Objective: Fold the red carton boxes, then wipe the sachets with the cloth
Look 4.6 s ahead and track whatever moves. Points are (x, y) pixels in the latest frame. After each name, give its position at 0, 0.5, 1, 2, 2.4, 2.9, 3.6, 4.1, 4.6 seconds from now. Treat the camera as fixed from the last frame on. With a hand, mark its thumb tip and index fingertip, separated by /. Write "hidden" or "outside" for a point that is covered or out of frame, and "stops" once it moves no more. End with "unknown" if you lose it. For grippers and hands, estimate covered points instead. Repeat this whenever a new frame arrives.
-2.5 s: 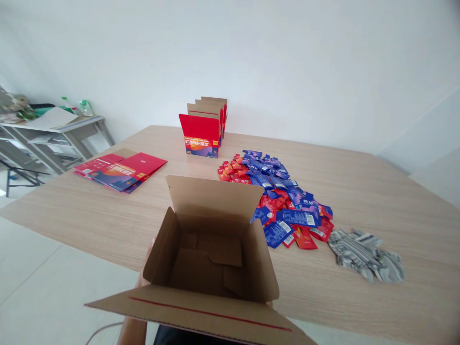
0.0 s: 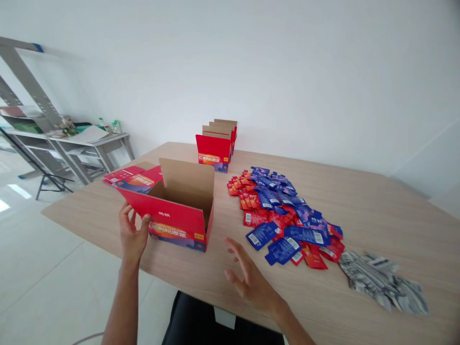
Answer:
red carton box: (176, 211) (189, 198) (180, 181) (172, 184) (173, 185) (176, 186) (173, 182) (157, 159) (163, 139)
left hand: (150, 214)/(136, 208) (209, 227)/(169, 218) (191, 203)/(155, 191) (144, 198)/(153, 190) (161, 199)/(159, 199) (159, 200)/(159, 202) (154, 188)/(148, 180) (135, 160)/(125, 158) (152, 141)/(140, 141)
right hand: (228, 269)/(226, 241) (232, 271)/(217, 250) (231, 266)/(219, 247) (193, 224)/(207, 192) (192, 230)/(208, 192) (189, 230)/(209, 194) (188, 230)/(209, 195) (197, 226)/(214, 199) (204, 221)/(213, 200)

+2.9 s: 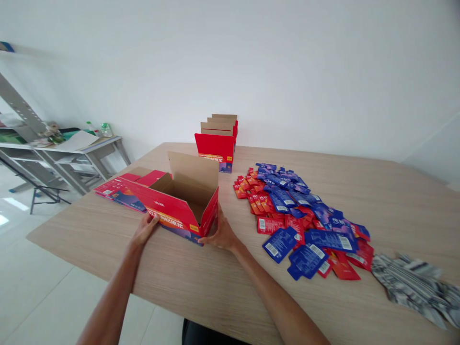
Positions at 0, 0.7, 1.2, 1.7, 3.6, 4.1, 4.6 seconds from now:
red carton box: (180, 201) (177, 198) (153, 168) (161, 139) (180, 142) (180, 146) (180, 146)
red carton box: (122, 189) (122, 189) (122, 189) (122, 189) (122, 189) (122, 189) (148, 198)
left hand: (160, 214)/(161, 214) (153, 203)/(145, 193) (128, 171)/(115, 168) (146, 146)/(132, 147) (186, 159)/(182, 157) unknown
right hand: (197, 244)/(215, 201) (196, 244)/(216, 202) (207, 240)/(223, 207) (214, 234)/(222, 209) (214, 237)/(219, 210) (213, 236)/(214, 213) (209, 234)/(205, 226)

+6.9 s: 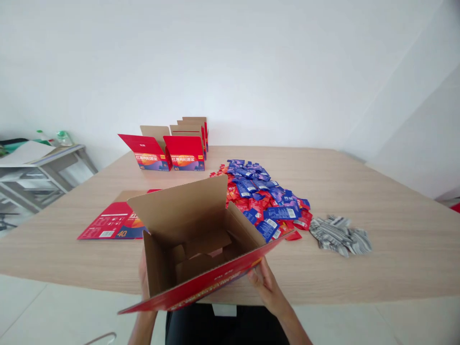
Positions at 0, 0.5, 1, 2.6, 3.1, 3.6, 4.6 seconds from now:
red carton box: (201, 249) (201, 246) (199, 239) (203, 254) (195, 248) (202, 248) (162, 268)
right hand: (250, 268)/(246, 242) (243, 275)/(240, 257) (252, 279)/(245, 257) unknown

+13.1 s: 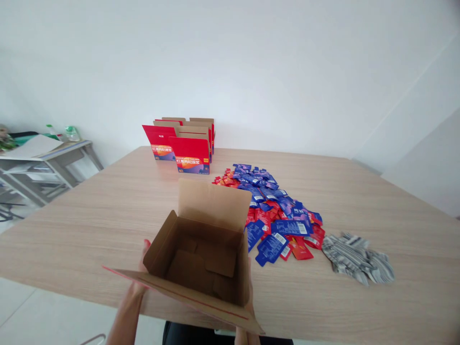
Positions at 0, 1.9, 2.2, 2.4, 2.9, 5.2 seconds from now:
red carton box: (200, 257) (197, 255) (197, 256) (200, 257) (201, 245) (153, 154)
left hand: (141, 241)/(166, 233) (163, 281)/(155, 262) (171, 278)/(129, 274) (202, 299)/(161, 305) (224, 291)/(189, 285) (171, 165)/(166, 162)

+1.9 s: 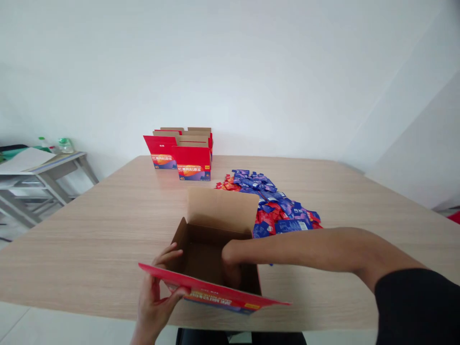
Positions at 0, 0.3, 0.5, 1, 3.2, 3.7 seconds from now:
red carton box: (214, 257) (215, 257) (216, 259) (214, 249) (156, 163) hidden
left hand: (185, 283)/(175, 266) (192, 281)/(156, 277) (221, 301)/(188, 306) (238, 294)/(208, 288) (174, 173)/(169, 170) unknown

